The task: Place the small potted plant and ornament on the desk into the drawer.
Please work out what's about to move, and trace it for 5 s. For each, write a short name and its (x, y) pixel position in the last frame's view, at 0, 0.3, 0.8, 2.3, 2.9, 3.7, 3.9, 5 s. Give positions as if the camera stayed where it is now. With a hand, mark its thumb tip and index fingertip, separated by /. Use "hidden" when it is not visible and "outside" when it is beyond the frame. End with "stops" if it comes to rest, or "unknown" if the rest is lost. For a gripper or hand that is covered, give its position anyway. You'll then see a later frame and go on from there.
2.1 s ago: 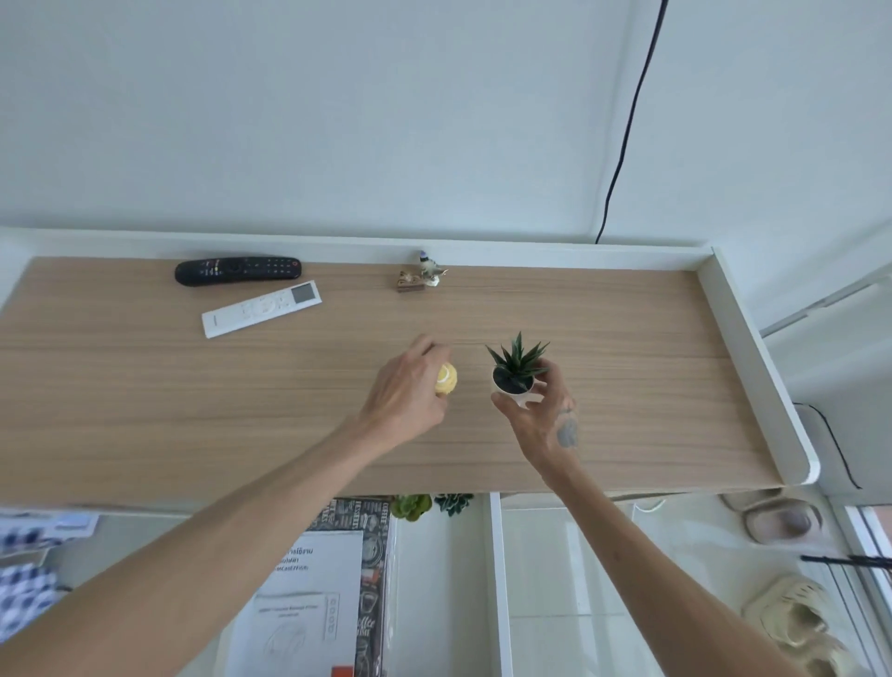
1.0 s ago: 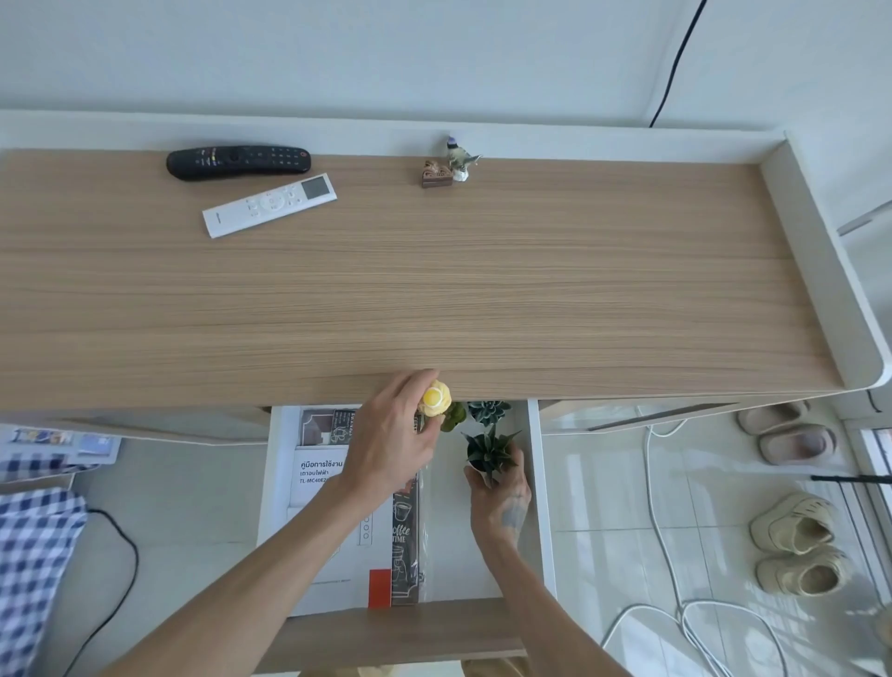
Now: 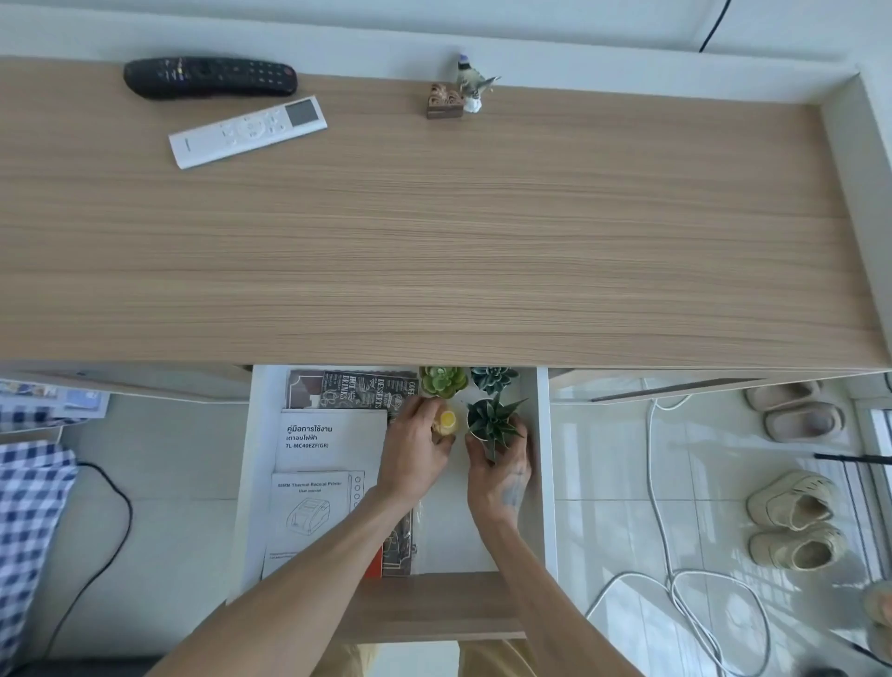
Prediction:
small brown figurine: (445, 101) (445, 101) (445, 101) (447, 98) (433, 157) (417, 349) (419, 350) (439, 479)
blue-headed bird figurine: (471, 85) (471, 85) (471, 85) (469, 82) (489, 122) (473, 477) (478, 504) (480, 464)
left hand: (450, 439)/(446, 410) (452, 449)/(442, 411) (414, 492)/(409, 482) (436, 110)/(436, 88) (435, 159)/(424, 157) (425, 365)/(411, 345) (425, 371)/(409, 352) (449, 495)/(440, 492)
right hand: (470, 437)/(506, 415) (466, 450)/(507, 422) (464, 512)/(481, 485) (483, 68)/(487, 99) (502, 121)/(500, 132) (493, 519)/(482, 531) (490, 541)/(480, 547) (485, 494)/(479, 499)

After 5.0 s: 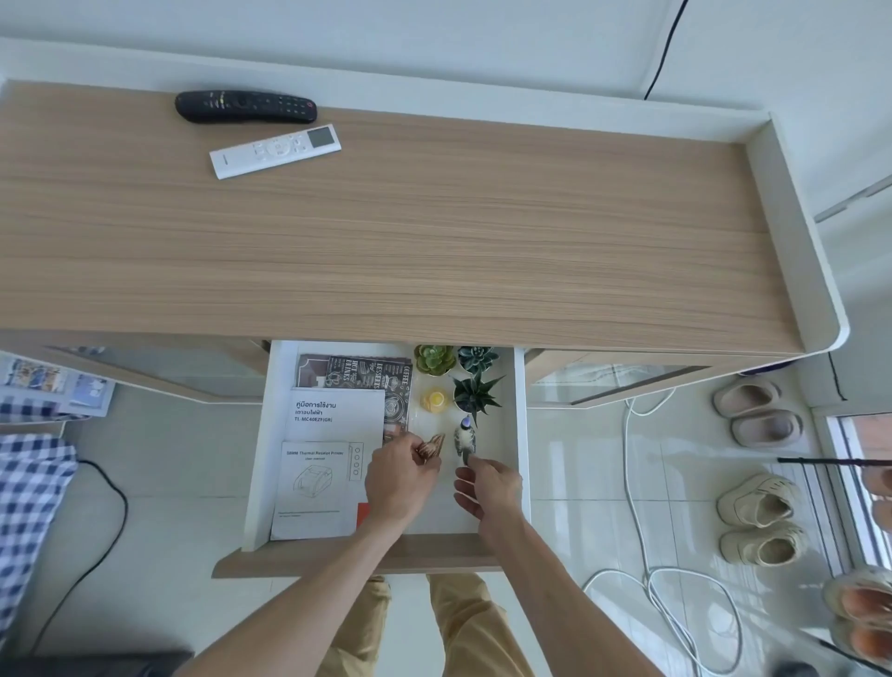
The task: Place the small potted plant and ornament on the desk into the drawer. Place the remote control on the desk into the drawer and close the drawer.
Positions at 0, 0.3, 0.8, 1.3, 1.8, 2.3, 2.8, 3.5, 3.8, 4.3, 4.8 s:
small brown figurine: (429, 448) (441, 440) stops
black remote control: (245, 106) (245, 106) (245, 106) (245, 106) (245, 106) (245, 106) (245, 106) (254, 116) (256, 140) (319, 257) (317, 286)
white remote control: (275, 151) (275, 151) (275, 151) (275, 151) (275, 151) (275, 151) (274, 145) (368, 190) (376, 205) (401, 294) (365, 453)
left hand: (438, 458)/(431, 456) (454, 451)/(438, 455) (464, 443)/(439, 447) (413, 476)/(402, 477) (303, 379)/(297, 374) (188, 186)/(195, 178) (185, 128)/(194, 121) (258, 141)/(245, 125) (282, 167)/(258, 186) (358, 295)/(330, 306) (357, 317)/(327, 320)
right hand: (470, 461)/(464, 465) (472, 462)/(466, 463) (478, 459)/(471, 462) (446, 492)/(456, 489) (353, 370)/(363, 363) (256, 183)/(269, 169) (237, 189)/(240, 145) (383, 236)/(385, 180) (375, 224)/(396, 200) (399, 316)/(435, 291) (373, 472)/(407, 446)

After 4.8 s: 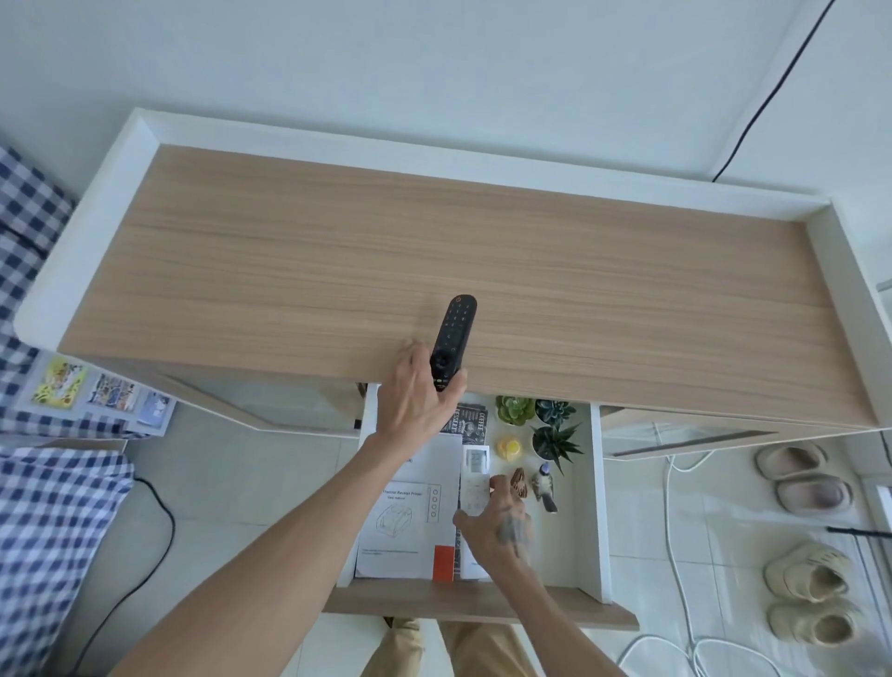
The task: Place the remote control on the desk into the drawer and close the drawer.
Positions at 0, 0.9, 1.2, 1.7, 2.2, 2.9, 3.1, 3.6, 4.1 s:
black remote control: (450, 345) (450, 374) (443, 479) (442, 496) (455, 414) stops
white remote control: (475, 500) (489, 522) stops
white drawer with wooden front: (478, 498) (478, 498) (478, 498) (478, 498) (478, 498) (469, 466) (471, 433) (472, 416) (474, 413)
left hand: (462, 369)/(430, 368) (461, 406)/(431, 410) (453, 511)/(428, 515) (464, 522)/(428, 513) (459, 524)/(423, 515) (430, 592)/(435, 580) (436, 510)/(442, 506) (427, 429)/(453, 406) (444, 416)/(470, 348)
right hand: (458, 516)/(488, 491) (464, 523)/(494, 502) (481, 541)/(498, 521) (490, 552)/(503, 534) (493, 563)/(500, 543) (510, 570)/(514, 570) (509, 518)/(520, 518) (541, 440)/(516, 404) (526, 426)/(524, 352)

